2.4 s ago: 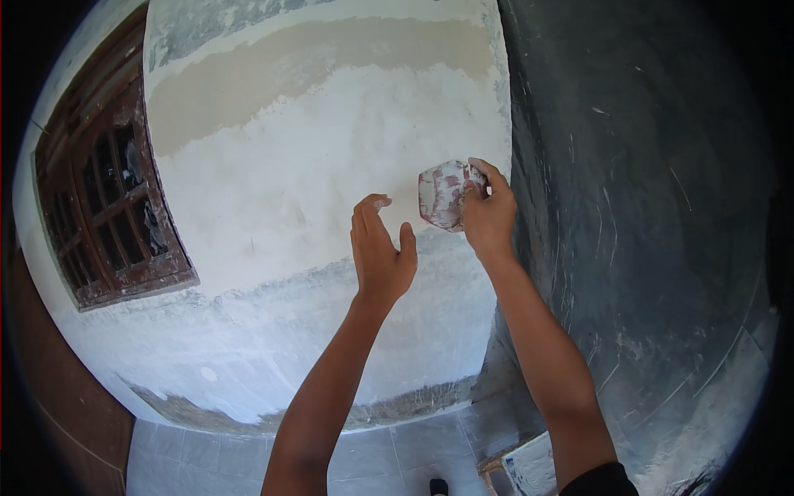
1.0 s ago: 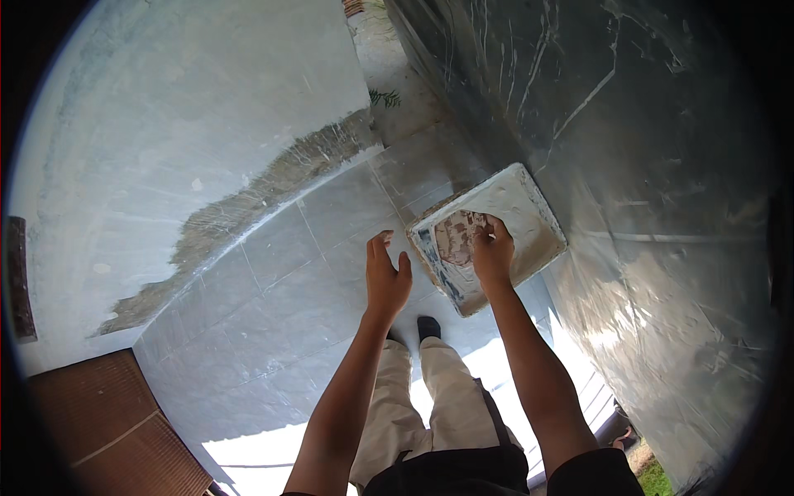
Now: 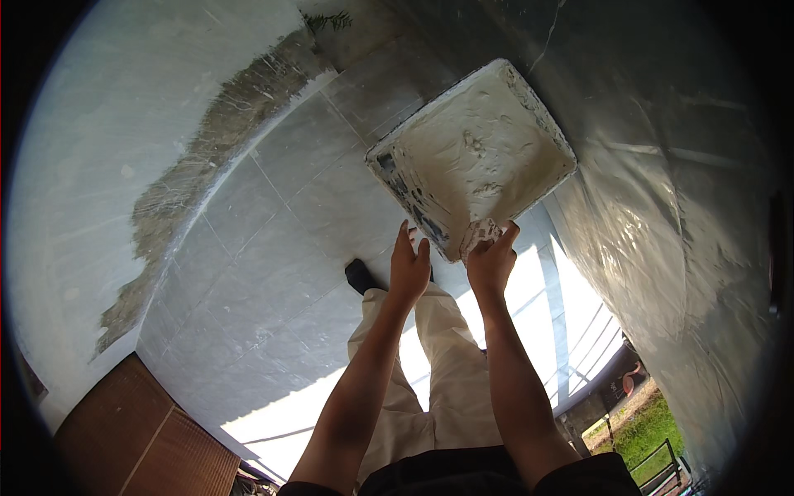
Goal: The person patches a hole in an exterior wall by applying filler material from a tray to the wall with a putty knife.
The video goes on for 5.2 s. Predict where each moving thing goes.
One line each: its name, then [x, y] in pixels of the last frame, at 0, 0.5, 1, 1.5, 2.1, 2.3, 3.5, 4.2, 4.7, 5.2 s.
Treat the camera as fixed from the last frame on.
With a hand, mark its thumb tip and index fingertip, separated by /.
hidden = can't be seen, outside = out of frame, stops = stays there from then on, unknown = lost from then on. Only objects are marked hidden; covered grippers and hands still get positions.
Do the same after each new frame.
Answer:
red plaster-covered putty scraper: [480, 239] [473, 255] [473, 261] [468, 259] [467, 229] [462, 229] [449, 244] stops
left hand: [424, 241]/[405, 220] [428, 239]/[410, 220] [430, 243]/[412, 223] [433, 243]/[413, 222] [429, 246]/[410, 223] [431, 246]/[410, 224] [435, 249]/[409, 223] [431, 246]/[412, 229] [424, 247]/[411, 226] [418, 252]/[436, 244]
right hand: [487, 243]/[504, 223] [485, 253]/[492, 237] [492, 251]/[496, 244] [490, 248]/[490, 241] [484, 229]/[480, 208] [481, 225]/[472, 207] [460, 249]/[440, 233] [463, 241]/[441, 236] [456, 234]/[436, 233] [450, 231]/[431, 232]

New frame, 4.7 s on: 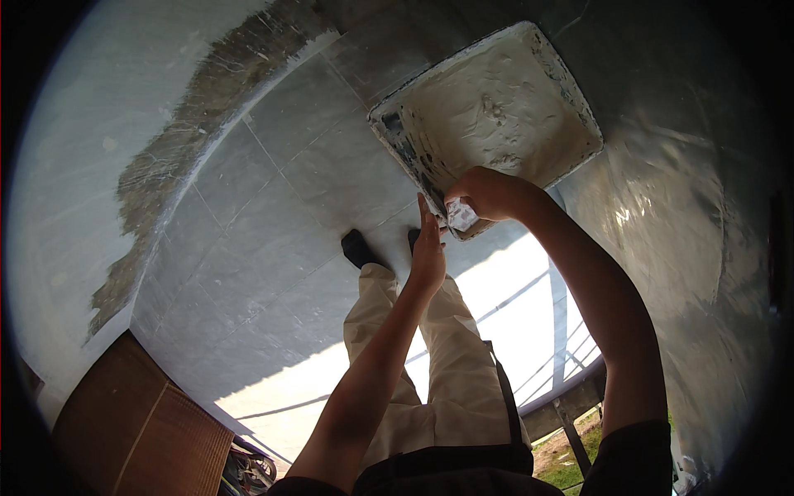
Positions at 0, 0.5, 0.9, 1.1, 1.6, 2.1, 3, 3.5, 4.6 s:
red plaster-covered putty scraper: [462, 213] [462, 211] [466, 209] [471, 208] [489, 180] [478, 152] hidden hidden hidden
left hand: [433, 216]/[418, 192] [425, 221]/[444, 213] [426, 222]/[439, 215] [426, 223]/[440, 217] [412, 213]/[422, 202] [384, 181]/[389, 157] unknown
right hand: [468, 202]/[445, 201] [462, 199]/[441, 199] [458, 194]/[436, 195] [463, 190]/[440, 188] [496, 167]/[487, 152] [501, 152]/[495, 136] unknown

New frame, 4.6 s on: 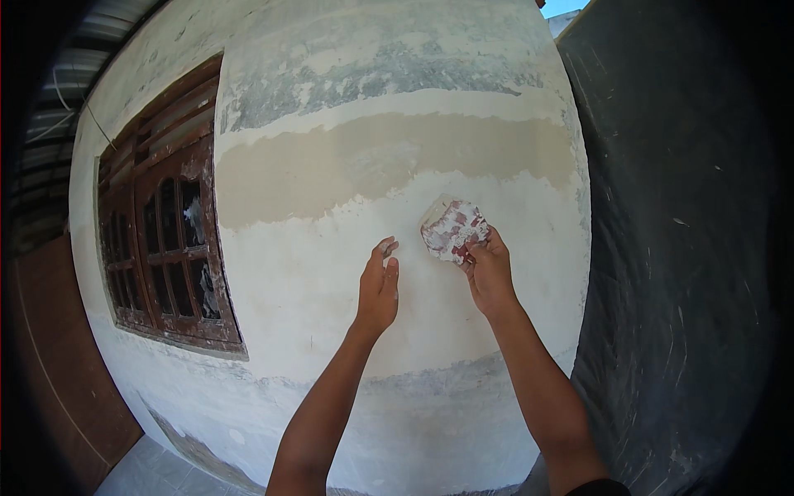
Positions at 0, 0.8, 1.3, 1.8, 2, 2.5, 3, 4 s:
red plaster-covered putty scraper: [454, 231] [426, 193] [424, 222] [427, 169] [436, 158] [415, 170] [433, 160] [466, 166]
left hand: [393, 257]/[391, 241] [381, 216]/[370, 192] [380, 217]/[370, 194] stops
right hand: [468, 244]/[465, 222] [427, 218]/[419, 195] [422, 249]/[418, 226] [438, 163]/[422, 129] [438, 154]/[425, 125] [419, 162]/[415, 133] [438, 152]/[442, 121] [462, 161]/[469, 131]

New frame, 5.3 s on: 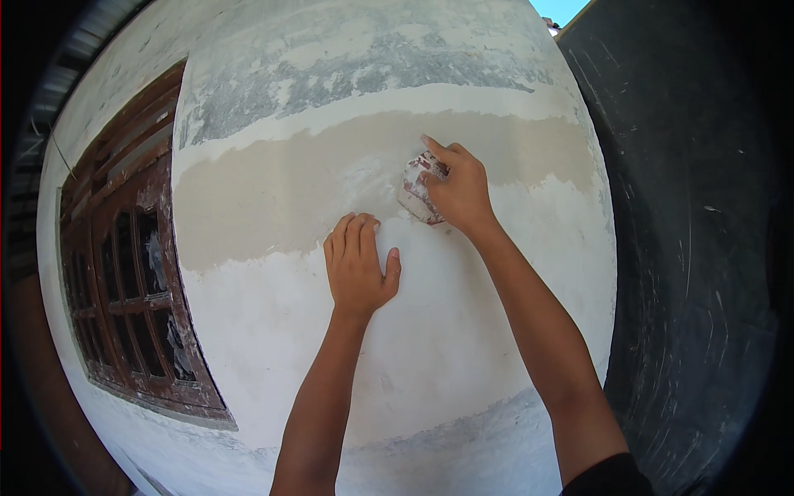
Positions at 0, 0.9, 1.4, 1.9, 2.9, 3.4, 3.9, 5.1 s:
red plaster-covered putty scraper: [424, 187] [473, 185] [454, 199] [442, 199] [473, 172] [460, 196] [449, 206] [452, 165]
right hand: [443, 166]/[445, 129] [467, 179]/[473, 146] [469, 185]/[473, 149] [461, 181]/[464, 145] [488, 165]/[490, 130] [466, 214]/[460, 203] [446, 238]/[442, 228] [471, 159]/[463, 124]

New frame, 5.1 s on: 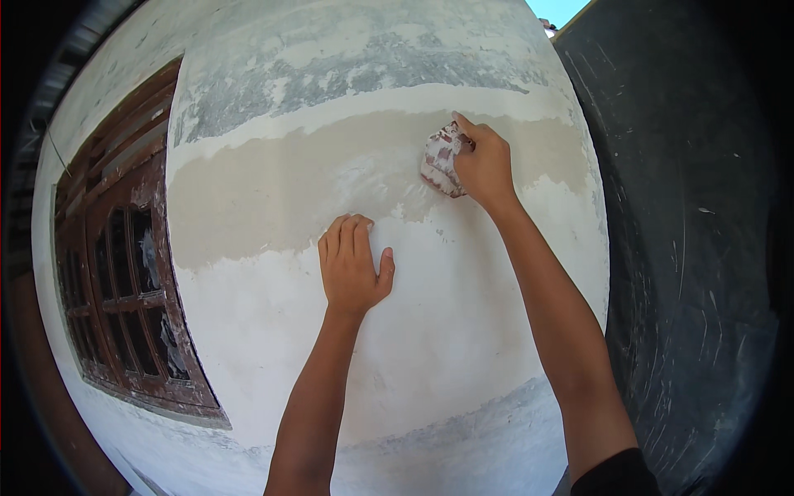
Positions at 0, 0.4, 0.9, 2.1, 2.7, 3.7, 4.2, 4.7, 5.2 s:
red plaster-covered putty scraper: [445, 160] [465, 157] [456, 167] [462, 171] [476, 167] [446, 173] [471, 176] [454, 180] [457, 202]
right hand: [464, 155]/[458, 119] [472, 152]/[469, 118] [472, 160]/[465, 125] [481, 168]/[479, 132] [490, 166]/[492, 131] [471, 174]/[474, 137] [483, 176]/[487, 145] [476, 181]/[482, 147] [472, 215]/[481, 207]

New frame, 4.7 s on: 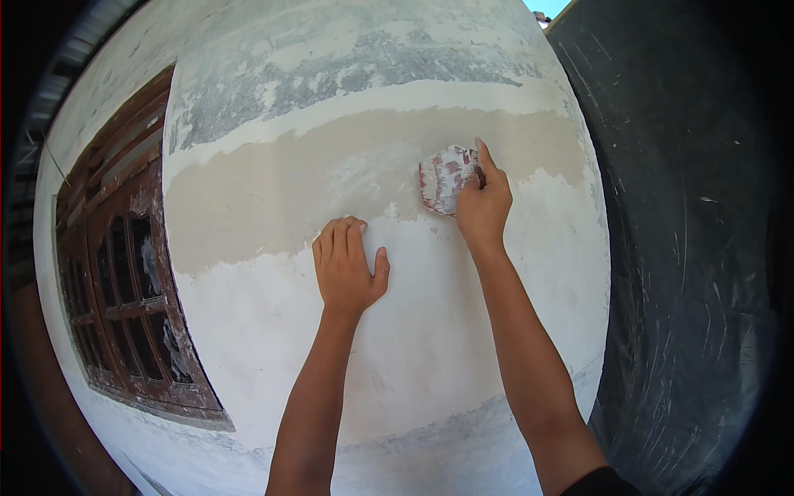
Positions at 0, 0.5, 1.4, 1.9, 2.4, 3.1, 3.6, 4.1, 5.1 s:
red plaster-covered putty scraper: [448, 180] [453, 201] [453, 218] [450, 202] [458, 216] [452, 210] [473, 213] [447, 217] [482, 186]
right hand: [471, 180]/[476, 145] [468, 214]/[477, 206] [463, 231]/[476, 228] [463, 215]/[474, 212] [469, 224]/[480, 221] [467, 222]/[480, 214] [492, 221]/[501, 207] [473, 219]/[477, 196] [502, 185]/[514, 164]

